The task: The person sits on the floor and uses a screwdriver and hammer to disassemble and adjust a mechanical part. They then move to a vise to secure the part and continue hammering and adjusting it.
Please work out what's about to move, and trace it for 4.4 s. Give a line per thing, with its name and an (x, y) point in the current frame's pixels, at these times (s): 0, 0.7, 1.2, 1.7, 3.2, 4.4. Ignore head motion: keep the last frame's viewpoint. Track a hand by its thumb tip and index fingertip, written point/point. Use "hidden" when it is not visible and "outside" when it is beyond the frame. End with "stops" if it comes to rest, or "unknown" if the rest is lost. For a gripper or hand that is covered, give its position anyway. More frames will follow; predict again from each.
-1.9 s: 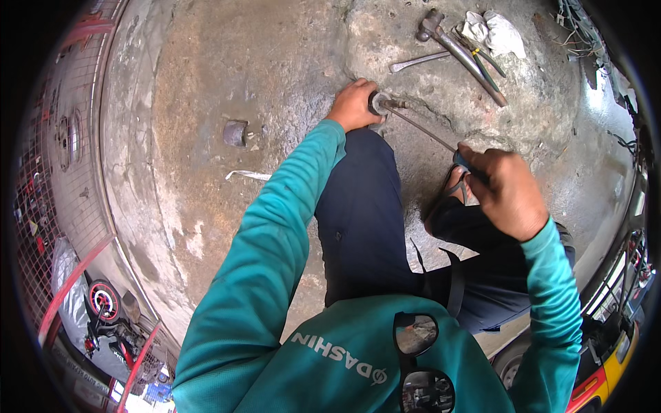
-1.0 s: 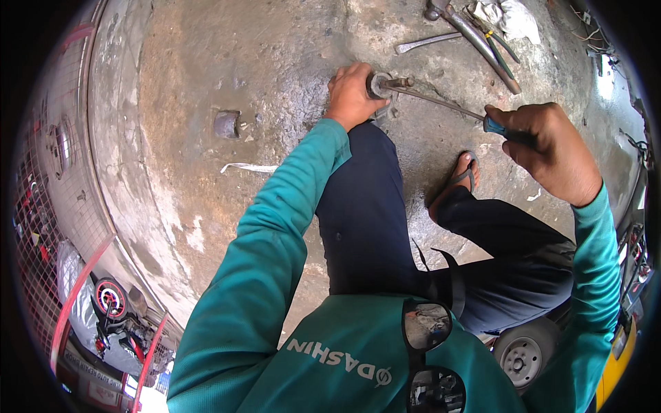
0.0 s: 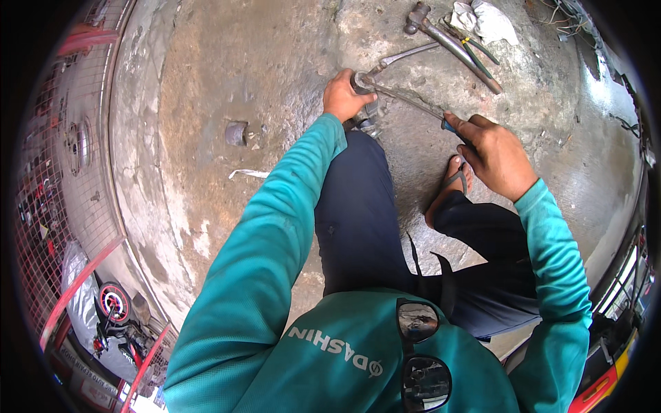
long screwdriver with blue handle: (426, 110) (475, 114) (474, 84) (468, 79) (453, 103) (404, 37)
left hand: (377, 99)/(354, 76) (376, 96)/(353, 71) (366, 95)/(338, 75) (322, 97)/(310, 71) (452, 123)/(434, 109) (366, 100)/(350, 80)
right hand: (467, 149)/(450, 115) (509, 143)/(498, 127) (496, 86)/(489, 83) (487, 73)/(480, 71) (481, 98)/(458, 96) (450, 24)/(420, 23)

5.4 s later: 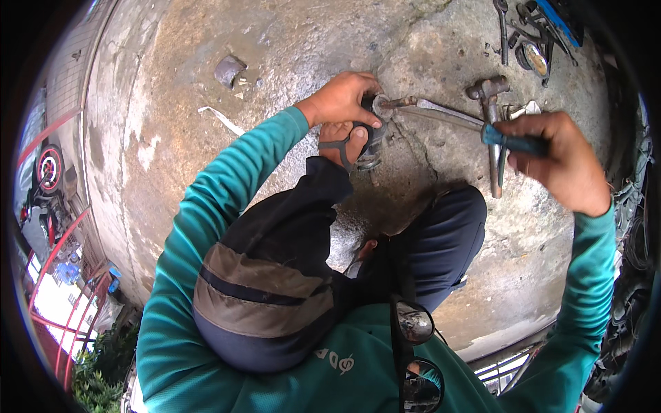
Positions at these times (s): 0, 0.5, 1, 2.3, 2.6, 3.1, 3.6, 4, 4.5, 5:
long screwdriver with blue handle: (470, 127) (458, 150) (469, 152) (490, 174) (488, 172) (486, 173) (484, 176) (484, 173) (476, 180) (473, 183)
flat-tipped steel chisel bar: (450, 112) (450, 112) (450, 112) (586, 313) (590, 306) (549, 236) (569, 277) (515, 232) (594, 291) (505, 240)
left hand: (376, 126)/(378, 97) (375, 124)/(379, 95) (418, 136)/(430, 86) (479, 190)/(491, 171) (478, 186)/(492, 167) (477, 191)/(487, 167) (472, 192)/(488, 171) (471, 191)/(489, 172) (465, 194)/(480, 177) (459, 198)/(475, 180)
right hand: (520, 165)/(503, 135) (499, 194)/(489, 160) (501, 181)/(502, 148) (566, 304)/(554, 276) (552, 269)/(545, 253) (535, 242)/(534, 243) (552, 270)/(544, 254) (503, 240)/(511, 241) (562, 274)/(554, 261) (497, 249)/(505, 250)

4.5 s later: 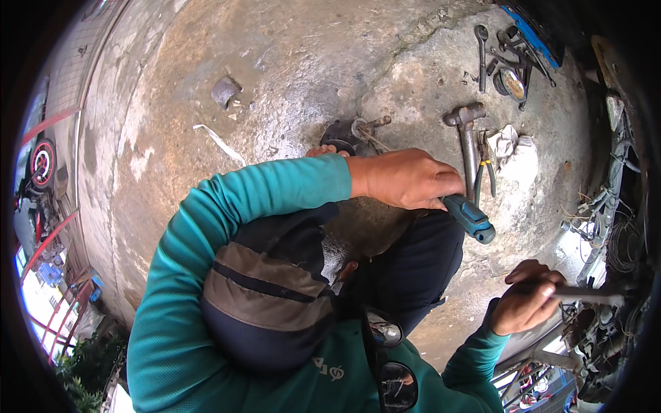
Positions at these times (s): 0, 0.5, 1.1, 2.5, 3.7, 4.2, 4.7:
long screwdriver with blue handle: (449, 199) (446, 203) (444, 205) (444, 202) (408, 189) (401, 194) (397, 196)
flat-tipped steel chisel bar: (570, 293) (479, 255) (561, 325) (490, 269) (446, 139) stops
left hand: (438, 213)/(453, 197) (433, 217)/(448, 199) (429, 217)/(444, 200) (428, 210)/(444, 195) (364, 148)/(350, 124) (361, 144)/(349, 125) (361, 143)/(349, 124)
right hand: (536, 281)/(528, 270) (472, 263)/(479, 264) (528, 293)/(528, 284) (494, 266)/(497, 263) (422, 233)/(426, 204) (411, 235)/(418, 208) (405, 235)/(414, 212)

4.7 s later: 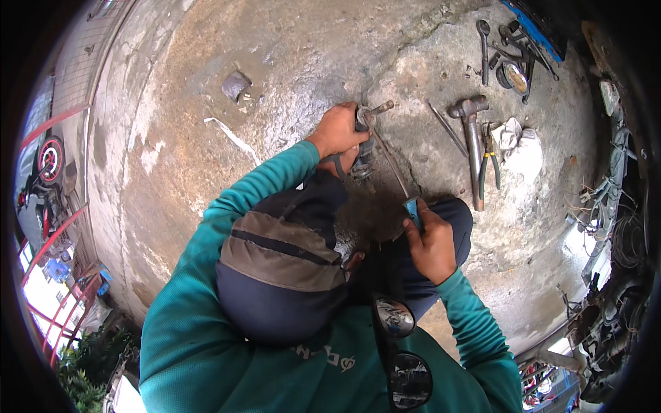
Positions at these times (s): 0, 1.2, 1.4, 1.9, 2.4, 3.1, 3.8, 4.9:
long screwdriver with blue handle: (401, 184) (394, 186) (393, 181) (409, 169) (436, 176) (394, 82) (395, 77) (406, 82)
left hand: (366, 134)/(354, 116) (367, 132)/(355, 115) (367, 131)/(355, 114) (365, 130)/(374, 107) (362, 124)/(366, 110) (356, 124)/(366, 109) (363, 121)/(369, 108) (373, 128)/(368, 103)
right hand: (409, 221)/(418, 199) (399, 216)/(410, 201) (396, 213)/(406, 205) (421, 202)/(436, 203) (462, 209)/(474, 206) (379, 115)/(379, 106) (378, 114)/(378, 105) (385, 117)/(386, 104)

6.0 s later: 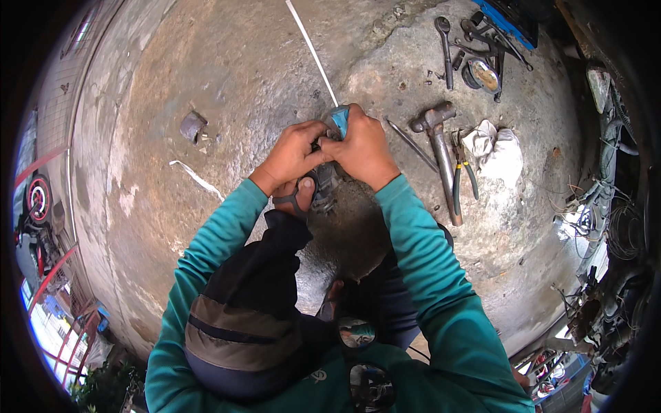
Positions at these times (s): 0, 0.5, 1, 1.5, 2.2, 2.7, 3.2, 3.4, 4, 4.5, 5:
long screwdriver with blue handle: (326, 83) (463, 57) (427, 99) (409, 132) (404, 137) stops
metal ball joint assembly: (324, 165) (319, 166) (300, 158) (294, 146) (289, 142) (289, 143) (286, 141) (289, 142) (292, 140) (287, 142) (280, 141)
left hand: (328, 156)/(329, 132) (323, 160)/(319, 122) (300, 166)/(306, 138) (298, 159)/(300, 124) (294, 157)/(298, 123) (286, 161)/(285, 119) (283, 160)/(283, 121) (285, 161)/(286, 124) (289, 157)/(288, 124) (281, 159)/(284, 124) (270, 138)/(268, 122)
right hand: (328, 143)/(343, 125) (450, 90)/(467, 87) (419, 129)/(436, 123) (406, 173)/(425, 158) (294, 155)/(309, 147) (348, 190)/(353, 164) (403, 227)/(426, 199) (403, 226)/(424, 201) (404, 228)/(424, 204) stops

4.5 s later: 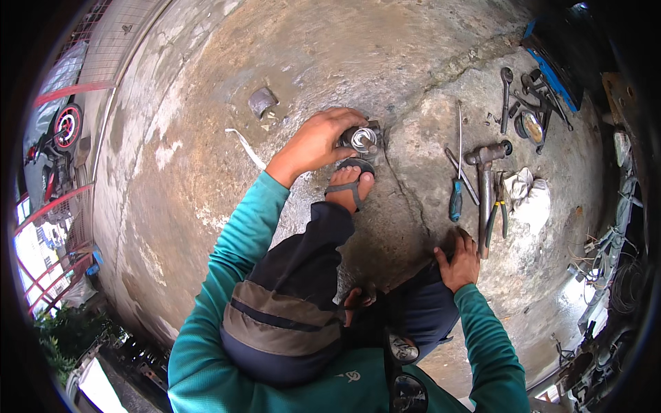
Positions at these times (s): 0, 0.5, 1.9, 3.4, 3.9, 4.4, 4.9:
metal ball joint assembly: (364, 139) (361, 135) (352, 132) (393, 153) (403, 155) (392, 152) (395, 145)
left hand: (353, 153)/(366, 123) (353, 130)/(355, 115) (338, 145)/(349, 111) (386, 169)/(401, 129) (398, 175)/(415, 128) (385, 169)/(405, 123) (396, 163)/(398, 116)

